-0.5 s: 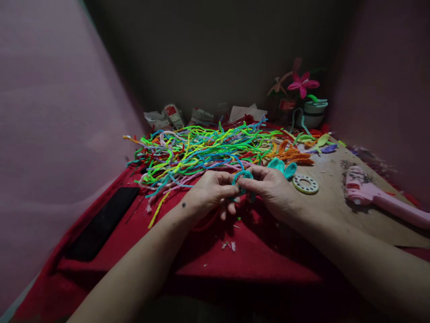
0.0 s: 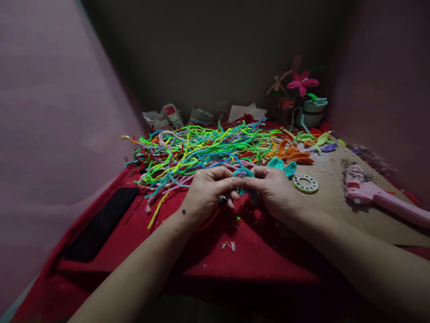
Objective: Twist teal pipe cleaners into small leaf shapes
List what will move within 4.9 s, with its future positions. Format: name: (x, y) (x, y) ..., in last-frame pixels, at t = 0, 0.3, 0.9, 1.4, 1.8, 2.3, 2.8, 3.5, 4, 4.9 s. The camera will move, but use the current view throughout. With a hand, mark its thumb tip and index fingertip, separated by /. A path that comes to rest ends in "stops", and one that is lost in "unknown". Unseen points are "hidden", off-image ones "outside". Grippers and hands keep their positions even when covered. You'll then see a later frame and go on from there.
teal pipe cleaner leaf: (243, 177) (244, 180) (243, 180) (245, 183) (245, 183) (243, 181) (245, 184) (238, 168) stops
left hand: (243, 180)/(237, 186) (247, 181)/(240, 187) (247, 184)/(236, 186) (245, 181)/(242, 193) (244, 185)/(242, 189) (249, 196)/(245, 189) (244, 201)/(247, 194) (236, 177)/(232, 181) (243, 183)/(237, 191) (248, 184)/(243, 177)
right hand: (240, 179)/(247, 185) (238, 183)/(240, 183) (242, 185)/(244, 185) (242, 183)/(245, 186) (242, 183)/(244, 185) (244, 174)/(247, 176) (245, 171)/(246, 176) (242, 181)/(249, 184) (246, 172)/(247, 175) (244, 180)/(246, 185)

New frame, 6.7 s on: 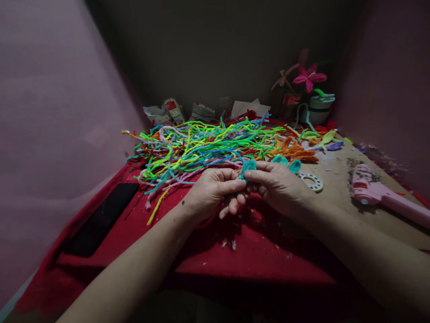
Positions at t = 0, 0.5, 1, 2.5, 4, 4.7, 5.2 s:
teal pipe cleaner leaf: (248, 168) (253, 170) (254, 171) (245, 164) (240, 192) stops
left hand: (247, 183)/(244, 190) (248, 182)/(243, 187) (250, 182)/(245, 185) (243, 174)/(237, 173) (242, 176)/(235, 186) (237, 178)/(234, 184) (239, 175)/(240, 179)
right hand: (243, 177)/(245, 175) (248, 181)/(250, 184) (247, 182)/(248, 186) (244, 172)/(245, 181) (233, 195)/(245, 204) stops

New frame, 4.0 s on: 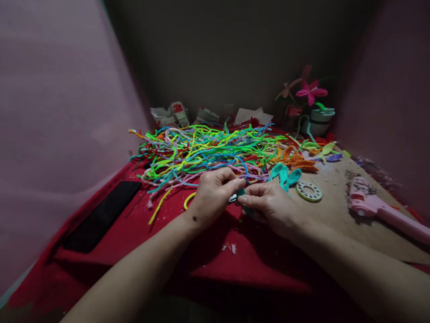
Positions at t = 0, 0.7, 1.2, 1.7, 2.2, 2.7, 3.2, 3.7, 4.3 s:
teal pipe cleaner leaf: (243, 196) (242, 196) (242, 195) (246, 181) (254, 175) stops
left hand: (245, 181)/(238, 191) (240, 183)/(237, 189) (243, 181)/(243, 184) (243, 177)/(238, 185) (246, 188)/(246, 197) (247, 182)/(246, 184) (248, 194)/(243, 200) (255, 197)/(246, 203) (250, 190)/(244, 200)
right hand: (236, 199)/(247, 208) (234, 201)/(248, 210) (236, 202)/(247, 211) (241, 190)/(252, 198) (246, 179)/(253, 188) (248, 178)/(259, 187) (245, 185)/(249, 191) (246, 185)/(248, 188) (249, 174)/(249, 187)

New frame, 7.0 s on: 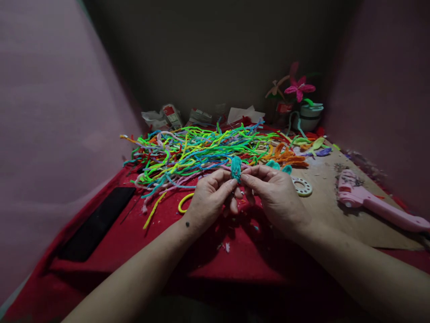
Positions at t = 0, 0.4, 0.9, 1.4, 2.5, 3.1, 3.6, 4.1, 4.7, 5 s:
teal pipe cleaner leaf: (236, 169) (235, 169) (236, 171) (238, 173) (244, 173) (247, 173) (245, 180) (242, 173) (248, 173) (250, 174)
left hand: (239, 180)/(241, 184) (237, 185)/(240, 189) (237, 190)/(240, 195) (237, 192)/(240, 198) (237, 180)/(235, 180) (242, 189)/(238, 189) (238, 181)/(234, 195) (235, 178)/(233, 189) (236, 183)/(237, 190) (236, 191)/(239, 187)
right hand: (243, 174)/(243, 179) (239, 178)/(240, 181) (239, 178)/(239, 184) (241, 182)/(243, 186) (241, 173)/(241, 180) (239, 178)/(242, 184) (246, 166)/(241, 176) (243, 170)/(240, 181) (240, 179)/(245, 187) (241, 182)/(249, 190)

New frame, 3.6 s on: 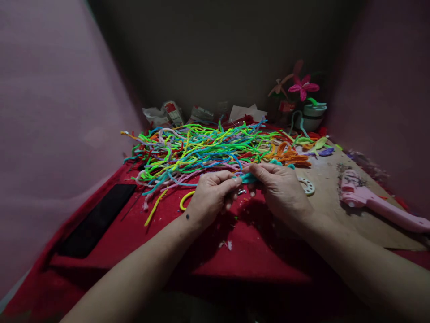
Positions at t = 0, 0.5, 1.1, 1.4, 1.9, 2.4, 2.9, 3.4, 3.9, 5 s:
teal pipe cleaner leaf: (248, 179) (245, 171) (251, 171) (253, 172) (251, 174) (251, 175) (249, 178) (265, 168) (270, 170) (270, 170)
left hand: (241, 179)/(237, 193) (239, 176)/(237, 187) (240, 181)/(240, 188) (239, 189)/(242, 185) (243, 183)/(239, 193) (237, 189)/(234, 192) (236, 190)/(231, 194) (263, 173)/(257, 181) (269, 172)/(259, 184) (152, 149)/(154, 154)
right hand: (251, 164)/(244, 174) (247, 168)/(244, 179) (244, 177)/(248, 185) (245, 180)/(252, 188) (245, 183)/(246, 188) (242, 182)/(246, 188) (241, 173)/(241, 185) (219, 244)/(240, 250) (218, 240)/(240, 245) (226, 241)/(240, 256)

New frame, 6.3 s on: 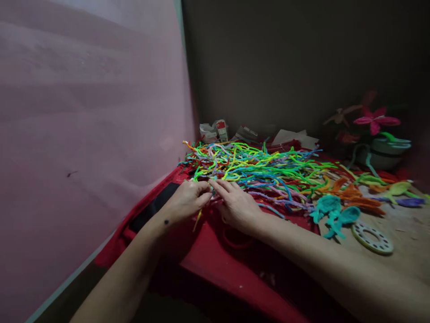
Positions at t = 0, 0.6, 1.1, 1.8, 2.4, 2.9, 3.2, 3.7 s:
long teal pipe cleaner: (215, 179) (211, 178) (270, 219) (257, 223) (214, 174) (188, 177) stops
left hand: (211, 194)/(212, 201) (199, 184)/(196, 189) (246, 228)/(239, 234) (229, 224)/(222, 232) (199, 193)/(196, 201) (214, 206)/(213, 207) (227, 187)/(225, 189) (233, 165)/(233, 167)
right hand: (221, 202)/(211, 182) (225, 188)/(218, 185) (275, 195)/(269, 195) (273, 204)/(264, 203) (273, 207)/(261, 205) (266, 216)/(259, 219) (264, 217)/(257, 222) (262, 218)/(257, 226)

